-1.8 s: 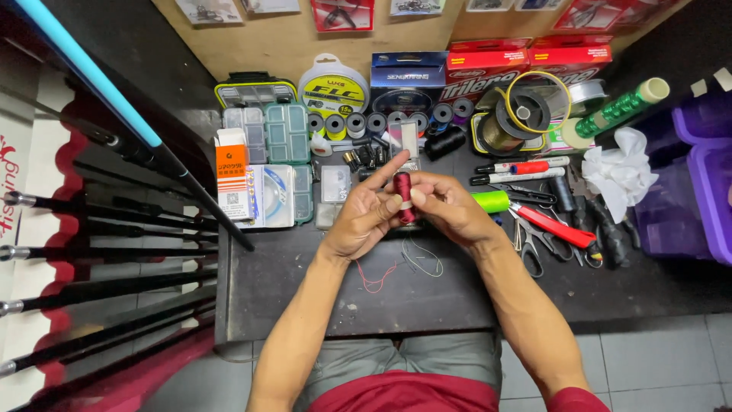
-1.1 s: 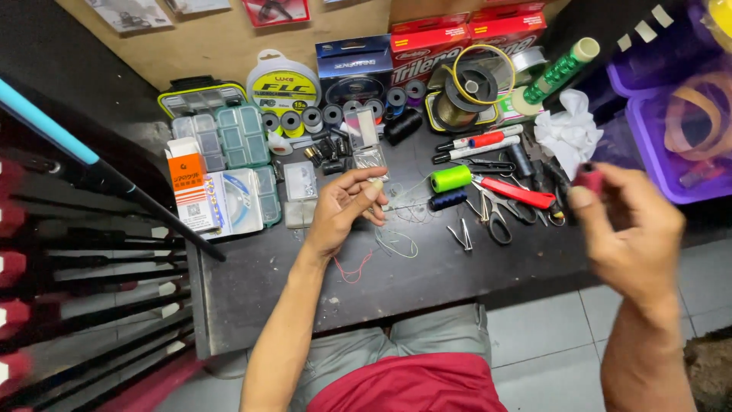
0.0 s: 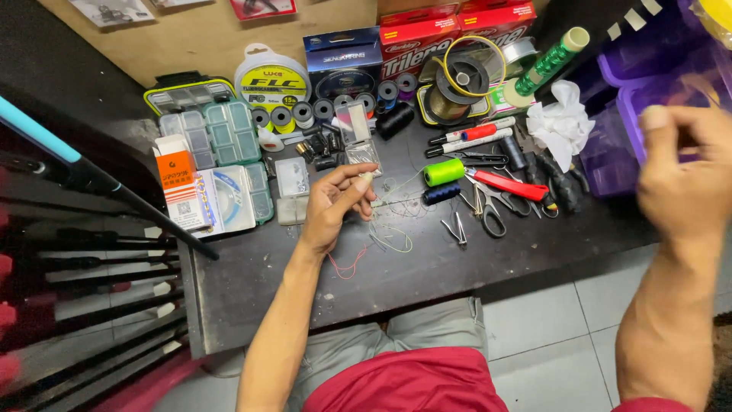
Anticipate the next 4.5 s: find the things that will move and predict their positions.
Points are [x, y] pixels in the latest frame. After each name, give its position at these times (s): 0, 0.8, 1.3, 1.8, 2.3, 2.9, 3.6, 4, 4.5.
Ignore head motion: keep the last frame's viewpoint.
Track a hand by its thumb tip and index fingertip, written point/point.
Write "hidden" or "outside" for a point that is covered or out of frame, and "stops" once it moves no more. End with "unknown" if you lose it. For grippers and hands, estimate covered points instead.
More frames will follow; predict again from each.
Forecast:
bright red thread spool with blue core: [480, 130] [476, 131] [438, 112] [358, 65] [327, 31] [363, 128] [374, 55] [360, 71] [370, 77]
left hand: [366, 179]/[375, 166] [362, 177]/[371, 168] [388, 129]/[384, 102] [337, 82]/[337, 57] [312, 64]/[302, 34] [336, 120]/[356, 107] [344, 81]/[360, 70] [367, 100]/[347, 70] [377, 105]/[380, 76]
right hand: [651, 111]/[646, 121] [474, 137]/[485, 130] [439, 113]/[427, 103] [377, 94]/[356, 28] [375, 54]/[355, 74] [373, 97]/[379, 117] [380, 62]/[389, 76] [360, 93]/[375, 95] [379, 91]/[387, 103]

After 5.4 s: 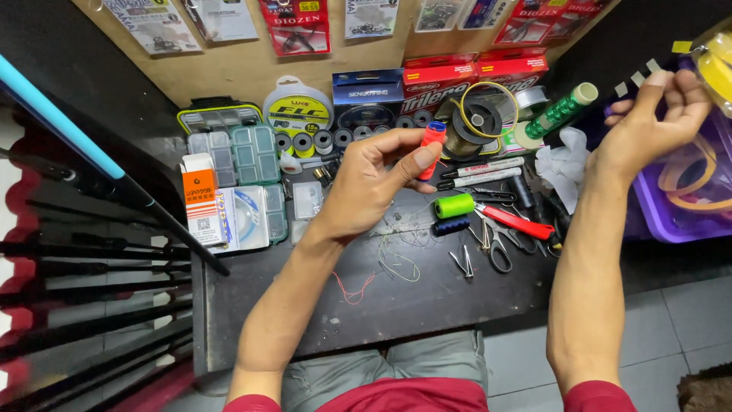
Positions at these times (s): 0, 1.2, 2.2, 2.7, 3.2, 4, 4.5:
bright red thread spool with blue core: [430, 150] [435, 144] [436, 146] [441, 153] [439, 152] [444, 156] [453, 173]
small strip of masking tape: [654, 69] [470, 110] [488, 158] [468, 147] [480, 146] [459, 143] hidden
left hand: [432, 155]/[445, 138] [436, 154]/[438, 133] [440, 159]/[445, 134] [440, 168]/[446, 141] [437, 168]/[443, 138] [440, 171]/[450, 139] [448, 196]/[458, 155]
right hand: [662, 77]/[673, 77] [453, 170]/[460, 156] [506, 179]/[527, 164] [462, 164]/[488, 146] [479, 165]/[503, 150] [457, 161]/[483, 141] [463, 180]/[467, 143]

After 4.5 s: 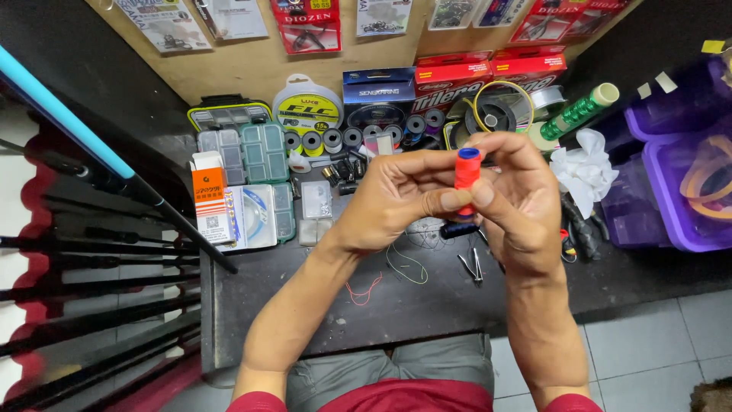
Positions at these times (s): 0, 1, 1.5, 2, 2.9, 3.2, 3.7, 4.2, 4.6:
bright red thread spool with blue core: [467, 180] [666, 207] hidden hidden hidden hidden hidden hidden hidden
neon green thread spool: [465, 209] [465, 209] [465, 209] [465, 209] [469, 200] [473, 187] [399, 125] [397, 153] [382, 134]
left hand: [461, 203]/[472, 161] [464, 198]/[468, 145] [413, 169]/[424, 136] [279, 137]/[304, 124] [408, 164]/[413, 151] [458, 217]/[461, 157] [396, 153]/[381, 113] [396, 155]/[388, 112] [380, 130]/[391, 101]
right hand: [477, 187]/[482, 148] [656, 209]/[687, 187] unknown

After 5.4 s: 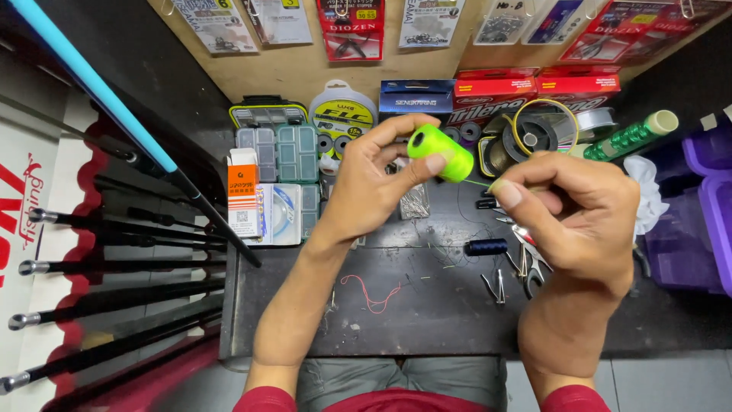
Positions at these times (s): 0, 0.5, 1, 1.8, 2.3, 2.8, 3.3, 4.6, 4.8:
neon green thread spool: [441, 153] [432, 141] [434, 159] [433, 143] [442, 148] [413, 128] [421, 136] [468, 185] [464, 185]
left hand: [443, 162]/[438, 125] [428, 157]/[415, 122] [428, 172]/[422, 143] [427, 159]/[415, 127] [414, 162]/[415, 139] [392, 111]/[403, 107] [441, 170]/[430, 118] [468, 191]/[475, 154] [466, 191]/[473, 157]
right hand: [501, 185]/[505, 196] [451, 190]/[451, 195] [475, 181]/[473, 188] [444, 182]/[446, 187] [450, 152]/[454, 163] [435, 138]/[434, 146] [447, 143]/[454, 139] outside outside

